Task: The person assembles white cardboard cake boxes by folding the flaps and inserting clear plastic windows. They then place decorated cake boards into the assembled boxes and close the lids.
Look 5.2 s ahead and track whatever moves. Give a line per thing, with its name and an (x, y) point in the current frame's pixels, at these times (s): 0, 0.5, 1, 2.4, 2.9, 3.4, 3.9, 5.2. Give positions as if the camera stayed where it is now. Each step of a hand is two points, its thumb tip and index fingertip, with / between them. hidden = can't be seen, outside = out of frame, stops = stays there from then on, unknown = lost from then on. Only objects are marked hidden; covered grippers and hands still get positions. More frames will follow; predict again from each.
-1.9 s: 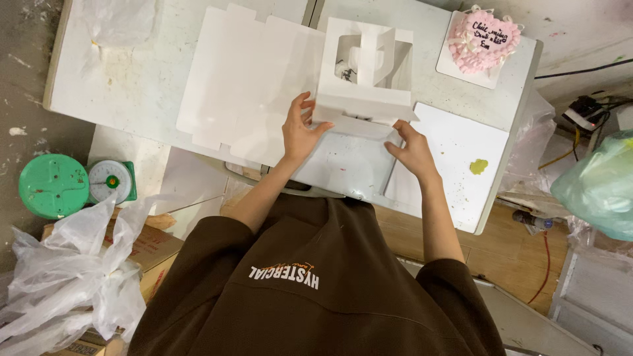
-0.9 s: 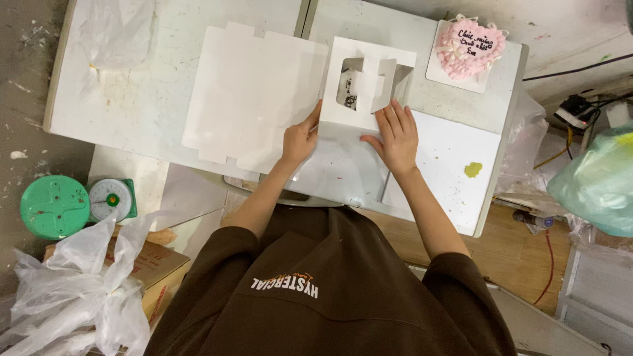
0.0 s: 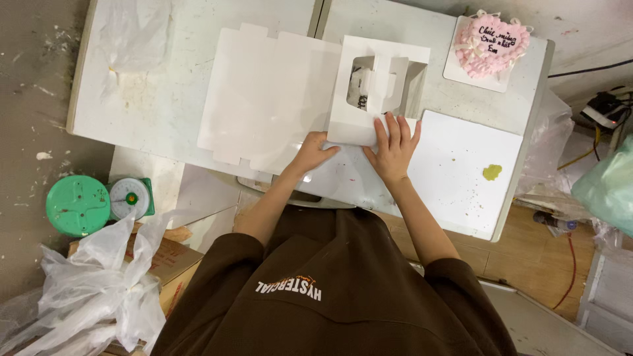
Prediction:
white windowed box with black-and-white cake: (378, 94) (378, 94) (376, 89) (377, 84) (367, 82) (338, 53) (295, 120) (295, 120)
white folding cake box with clear window: (267, 99) (267, 99) (267, 99) (267, 99) (251, 103) (225, 129) (213, 138) outside
left hand: (339, 149)/(342, 139) (342, 144)/(347, 142) (340, 140)/(341, 136) (346, 133)/(328, 101) (304, 150)/(283, 120) (215, 157)/(181, 143) (180, 169)/(160, 154) (185, 225)/(191, 217)
right hand: (365, 144)/(377, 120) (370, 143)/(379, 119) (376, 143)/(380, 117) (382, 129)/(376, 116) (382, 126)/(373, 115) (364, 97)/(368, 73) (331, 180)/(331, 171) outside/(284, 342)

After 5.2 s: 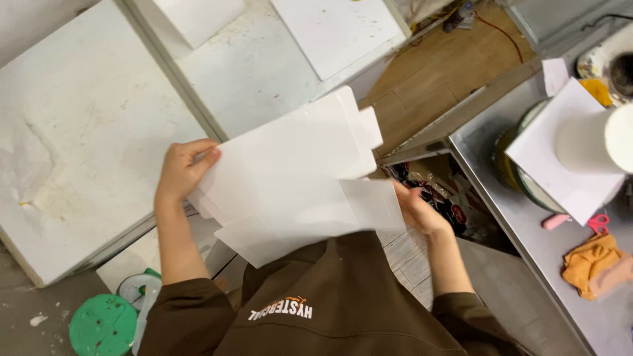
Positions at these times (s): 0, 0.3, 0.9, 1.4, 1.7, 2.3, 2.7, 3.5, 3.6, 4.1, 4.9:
white folding cake box with clear window: (297, 178) (345, 176) (401, 176) (382, 189) (390, 127) (419, 128) (400, 121) (386, 121) (389, 142) (380, 173) (385, 183)
left hand: (218, 151)/(218, 148) (291, 125)/(286, 126) (395, 186)/(417, 129) (372, 197)/(383, 168) (342, 129)/(335, 123) (352, 131)/(348, 128) (340, 125)/(336, 119) (332, 121)/(297, 86) (361, 138)/(362, 116) (394, 171)/(396, 167) (378, 165)/(380, 166)
right hand: (417, 192)/(376, 187) (435, 190)/(401, 201) (409, 207)/(389, 207) (414, 204)/(400, 198) (461, 179)/(466, 162) (501, 147)/(477, 158) (470, 154)/(448, 153) (438, 160)/(434, 164) (421, 164)/(426, 170) (397, 179)/(408, 185) (402, 192)/(405, 189)

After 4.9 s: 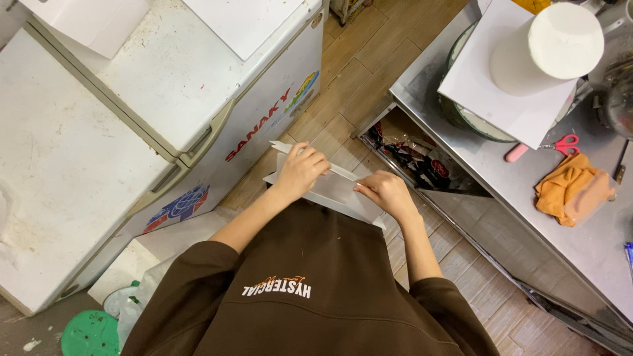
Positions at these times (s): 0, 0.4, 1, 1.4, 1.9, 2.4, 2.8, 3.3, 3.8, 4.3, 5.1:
white folding cake box with clear window: (328, 186) (343, 189) (369, 161) (376, 175) (344, 166) (342, 183) (343, 187) (344, 184) (358, 156) (365, 171) (363, 191)
left hand: (324, 168)/(325, 168) (335, 176)/(335, 172) (317, 122)/(307, 98) (356, 168)/(356, 170) (351, 152)/(365, 152) (327, 178)/(329, 162) (314, 176)/(295, 142) (300, 153)/(275, 114) (333, 179)/(338, 158) (325, 174)/(321, 147) (330, 176)/(327, 171)
right hand: (354, 189)/(359, 185) (367, 193)/(373, 190) (417, 177)/(420, 175) (428, 159)/(442, 139) (355, 180)/(388, 135) (372, 182)/(387, 149) (371, 177)/(385, 142) (372, 181)/(378, 149) (383, 175)/(392, 150) (449, 144)/(441, 138) (367, 216)/(366, 148)

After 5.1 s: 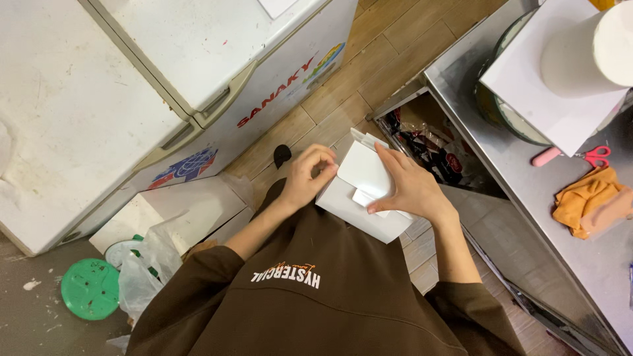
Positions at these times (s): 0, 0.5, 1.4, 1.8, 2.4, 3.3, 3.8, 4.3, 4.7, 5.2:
white folding cake box with clear window: (368, 188) (360, 185) (360, 179) (360, 178) (383, 177) (330, 159) (288, 147) (174, 74) (159, 54) (142, 36)
left hand: (336, 167)/(334, 161) (344, 187)/(349, 185) (326, 163)/(319, 144) (351, 202)/(335, 145) (313, 214)/(338, 149) (271, 193)/(302, 129) (230, 174)/(227, 99) (154, 100)/(136, 81) (140, 70)/(134, 53) (149, 72)/(144, 56)
right hand: (369, 214)/(379, 144) (363, 194)/(365, 142) (378, 179)/(376, 145) (375, 172)/(377, 146) (456, 141)/(444, 122) (361, 138)/(338, 125) (319, 113)/(299, 107) (247, 15)/(243, 29) (215, 27)/(221, 7) outside

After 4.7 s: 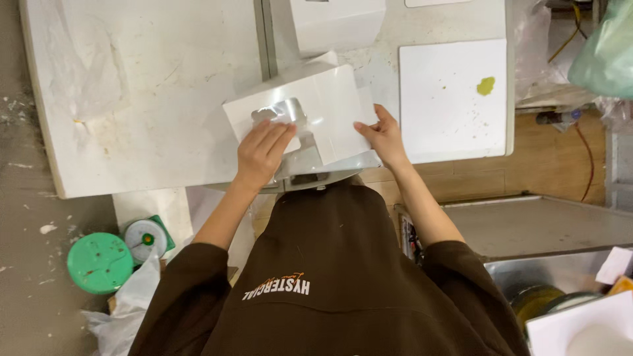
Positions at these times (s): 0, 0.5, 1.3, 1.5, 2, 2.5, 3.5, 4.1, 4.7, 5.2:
white folding cake box with clear window: (299, 121) (296, 100) (296, 93) (296, 93) (294, 117) (257, 103) (254, 106) (257, 109) (262, 105) (278, 113)
pink heart cake on white board: hidden outside outside outside (480, 3) (409, 129) (316, 136) (298, 125) hidden hidden
left hand: (281, 135)/(289, 125) (281, 132)/(287, 119) (290, 120)/(283, 103) (290, 118)/(284, 102) (262, 125)/(272, 118) (313, 166)/(305, 131) (275, 137)/(272, 134) (276, 137)/(273, 132) (272, 146)/(269, 135) (267, 155)/(263, 152)
right hand: (356, 124)/(368, 105) (421, 45)/(415, 47) outside outside (495, 50)/(491, 32) (412, 174)/(416, 149) (325, 178)/(331, 158) (291, 152)/(297, 156) (292, 151)/(301, 160) (321, 165)/(332, 128)

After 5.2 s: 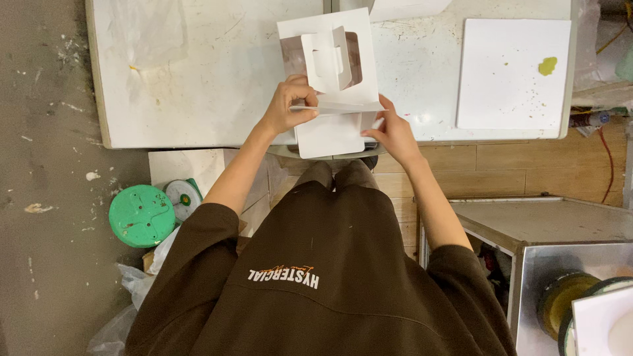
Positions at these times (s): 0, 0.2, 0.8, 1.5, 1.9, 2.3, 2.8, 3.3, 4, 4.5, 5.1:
white folding cake box with clear window: (329, 71) (330, 69) (331, 73) (330, 71) (335, 75) (349, 53) (346, 46) (350, 47) (344, 62) (344, 62) (339, 63)
left hand: (314, 114)/(309, 111) (317, 116)/(311, 112) (299, 150)/(280, 85) (296, 131)/(284, 109) (302, 119)/(297, 113) (313, 87)/(298, 81) (317, 91)/(295, 82) (295, 104)/(309, 86) (302, 94)/(297, 74) (308, 108)/(300, 86) (301, 127)/(304, 118)
right hand: (363, 133)/(381, 95) (350, 118)/(371, 87) (358, 99)/(374, 83) (371, 106)/(375, 92) (366, 112)/(373, 99) (372, 107)/(372, 102) (373, 88)/(378, 93) (372, 90)/(377, 91) (388, 94)/(383, 83) (343, 113)/(335, 87) (333, 121)/(331, 89)

